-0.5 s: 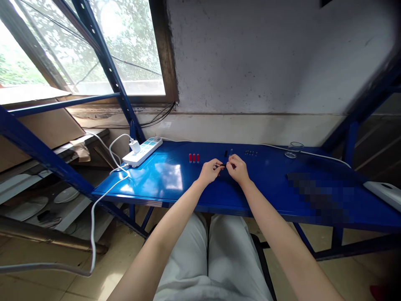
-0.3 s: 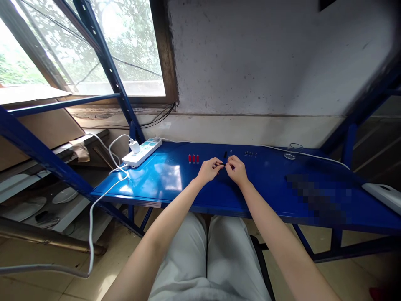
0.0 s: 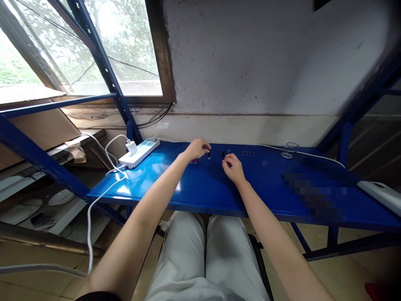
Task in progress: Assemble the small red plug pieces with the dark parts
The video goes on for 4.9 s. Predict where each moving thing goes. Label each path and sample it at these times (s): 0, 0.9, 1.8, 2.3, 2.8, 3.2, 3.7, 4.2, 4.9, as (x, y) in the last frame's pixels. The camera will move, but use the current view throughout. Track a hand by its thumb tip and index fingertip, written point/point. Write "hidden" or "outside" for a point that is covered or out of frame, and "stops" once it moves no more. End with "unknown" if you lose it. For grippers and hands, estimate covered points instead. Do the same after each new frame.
black plug sleeve: (209, 154) (200, 158) stops
black plug sleeve: (223, 154) (223, 154) (223, 154) (222, 156) (220, 158) (219, 159) (213, 161) (213, 158) (219, 160)
translucent plug insert: (209, 158) (200, 162) stops
left hand: (208, 151)/(210, 150) (196, 156)/(201, 156) (198, 157)/(202, 155) (221, 161)/(225, 149) (222, 156)/(224, 153) (218, 161)/(219, 160) (215, 160)/(214, 160) (213, 158)/(212, 158) (220, 161)/(218, 160)
right hand: (223, 161)/(225, 167) (221, 162)/(224, 169) (234, 157)/(231, 161) (229, 165)/(231, 158) (227, 164)/(227, 158) (224, 162)/(224, 158) (224, 159)/(223, 157) (231, 152)/(230, 154) (227, 153)/(228, 157)

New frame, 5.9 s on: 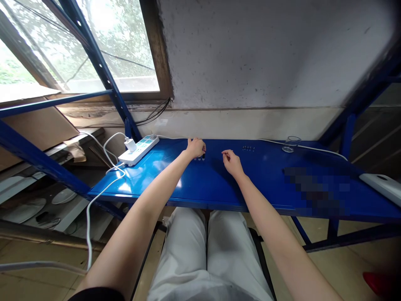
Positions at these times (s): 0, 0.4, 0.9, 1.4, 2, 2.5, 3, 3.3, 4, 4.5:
black plug sleeve: (204, 155) (204, 155) (203, 155) (203, 155) (203, 155) (203, 155) (203, 155) (203, 155) (219, 156) (216, 152)
translucent plug insert: (204, 159) (204, 159) (203, 160) (203, 160) (203, 160) (203, 160) (203, 160) (203, 159) (222, 156) (222, 152)
left hand: (203, 153)/(205, 153) (203, 154)/(204, 152) (201, 144)/(203, 143) (197, 158)/(200, 162) (196, 158)/(199, 162) (193, 156)/(196, 161) (193, 156)/(196, 161) (194, 157)/(197, 161) (217, 156)/(216, 145) (212, 156)/(215, 152)
right hand: (224, 155)/(221, 154) (224, 156)/(221, 155) (223, 155)/(220, 155) (223, 156)/(222, 157) (221, 158)/(220, 159) (209, 161)/(209, 158) (202, 160)/(205, 159) (202, 159)/(205, 159) (220, 155)/(221, 157) (223, 153)/(222, 149)

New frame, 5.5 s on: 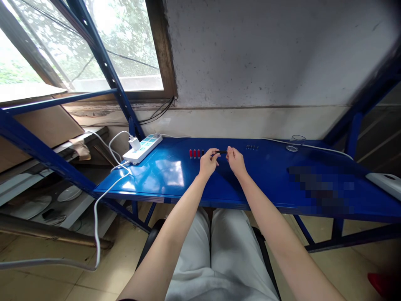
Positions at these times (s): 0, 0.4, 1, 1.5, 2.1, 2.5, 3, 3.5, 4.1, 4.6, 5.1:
black plug sleeve: (219, 153) (220, 153) (218, 154) (216, 154) (212, 156) (215, 159) (219, 157) (226, 151) (228, 148) stops
translucent plug insert: (226, 154) (224, 153) (223, 154) (221, 154) (216, 155) (217, 149) (221, 150) (231, 146) stops
left hand: (219, 153)/(220, 151) (216, 152)/(218, 157) (213, 148)/(213, 161) (212, 148)/(212, 160) (211, 149)/(212, 153) (217, 150)/(217, 155) (217, 152)/(219, 153) (214, 152)/(217, 154) (219, 155)/(220, 161) (218, 154)/(220, 160) (214, 148)/(216, 153)
right hand: (229, 147)/(228, 157) (227, 148)/(226, 159) (225, 149)/(225, 160) (224, 150)/(224, 158) (220, 159)/(220, 158) (219, 156)/(219, 157) (218, 158)/(219, 158) (224, 151)/(226, 154) (227, 150)/(228, 150) (228, 152)/(229, 152) (232, 150)/(232, 151)

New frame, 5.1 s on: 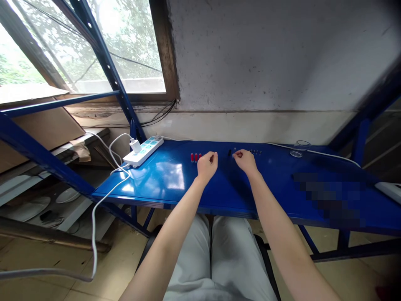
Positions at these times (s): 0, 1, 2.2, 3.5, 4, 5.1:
black plug sleeve: (204, 157) (204, 158) (221, 156) (220, 158) (221, 158) (215, 160)
translucent plug insert: hidden (205, 162) (227, 157) (225, 159) (225, 159) (221, 160)
left hand: (216, 153)/(218, 157) (204, 157)/(205, 155) (218, 157)/(219, 155) (215, 156)/(216, 156) (217, 157)/(217, 156) (212, 154)/(212, 167)
right hand: (234, 155)/(234, 155) (225, 163)/(222, 164) (230, 155)/(228, 164) (226, 157)/(226, 162) (226, 157)/(226, 161) (222, 159)/(222, 164)

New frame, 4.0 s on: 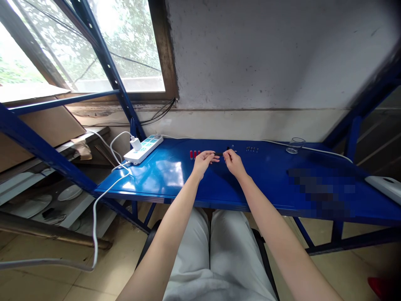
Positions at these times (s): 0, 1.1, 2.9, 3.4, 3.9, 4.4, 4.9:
black plug sleeve: (219, 154) (214, 156) (215, 155) (210, 159) (211, 160) (215, 160) (219, 159)
left hand: (215, 154)/(215, 153) (210, 151)/(210, 163) (210, 151)/(211, 161) (209, 151)/(210, 157) (214, 152)/(214, 157) (215, 156)/(218, 156) (215, 158)/(217, 156)
right hand: (224, 153)/(224, 158) (220, 155)/(220, 160) (224, 152)/(224, 161) (220, 156)/(220, 161) (220, 154)/(221, 157) (214, 162)/(217, 163) (216, 162)/(218, 164)

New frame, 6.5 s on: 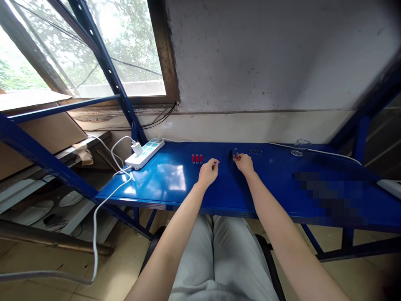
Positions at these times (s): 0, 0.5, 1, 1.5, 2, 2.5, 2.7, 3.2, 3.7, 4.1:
red plug sleeve: (201, 158) (201, 158) (201, 158) (201, 157) (219, 159) (221, 160) (220, 161) (215, 159) (213, 160) (218, 165)
translucent plug insert: (201, 163) (201, 163) (208, 162) (216, 162) (223, 161) (226, 160) (225, 160) (221, 158) stops
left hand: (217, 165)/(220, 163) (214, 164)/(215, 163) (206, 164)/(200, 152) (205, 160)/(201, 153) (215, 157)/(219, 156) (217, 160)/(219, 158) (217, 160)/(219, 158) (214, 158)/(215, 157) (209, 157)/(212, 158) (220, 161)/(220, 162)
right hand: (234, 159)/(234, 160) (233, 160)/(234, 161) (234, 162)/(234, 165) (226, 163)/(226, 169) (227, 159)/(227, 165) (228, 157)/(227, 167) (226, 158)/(226, 167) (226, 159)/(223, 159) (227, 158)/(225, 160) (218, 166)/(219, 168)

